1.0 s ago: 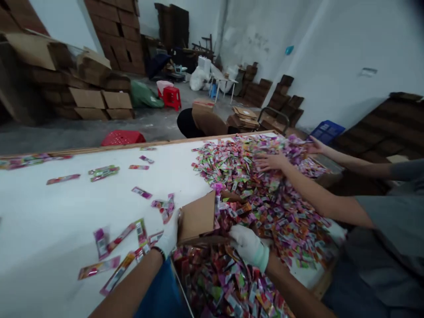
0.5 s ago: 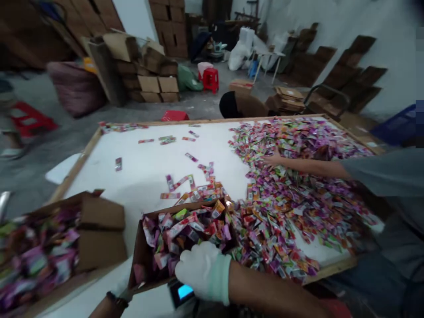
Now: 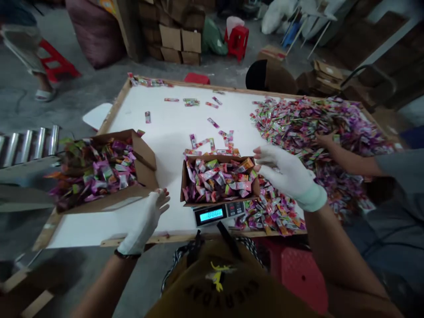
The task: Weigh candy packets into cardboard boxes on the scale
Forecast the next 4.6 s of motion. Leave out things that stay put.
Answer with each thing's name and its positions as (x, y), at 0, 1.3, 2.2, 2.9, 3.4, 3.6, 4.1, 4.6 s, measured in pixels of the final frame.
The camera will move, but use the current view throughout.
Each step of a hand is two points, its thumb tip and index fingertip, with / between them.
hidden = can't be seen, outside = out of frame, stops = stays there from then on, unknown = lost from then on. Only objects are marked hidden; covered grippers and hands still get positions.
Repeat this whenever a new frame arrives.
handful of candy packets: hidden (294, 165) (273, 176) (215, 167) (220, 167) (252, 158) (211, 169) (293, 171)
right hand: (254, 167)/(250, 154) (297, 165)/(292, 155) (280, 167)/(274, 163) (216, 172)/(211, 169) (226, 173)/(227, 172) (252, 160)/(256, 157) (210, 171)/(216, 171) (290, 166)/(290, 168)

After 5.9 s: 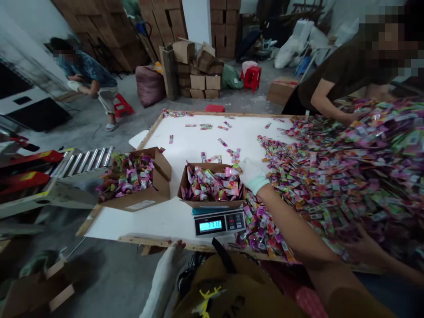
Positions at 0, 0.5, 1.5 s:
handful of candy packets: (237, 168) (248, 169) (261, 188)
right hand: (239, 171)/(238, 172) (244, 158)/(246, 158) (262, 196)/(255, 181)

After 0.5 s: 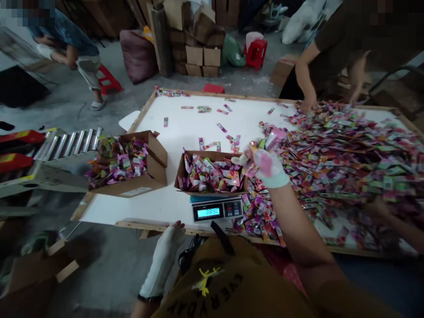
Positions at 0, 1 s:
handful of candy packets: (253, 159) (264, 180)
right hand: (250, 147)/(251, 147) (265, 188)/(258, 172)

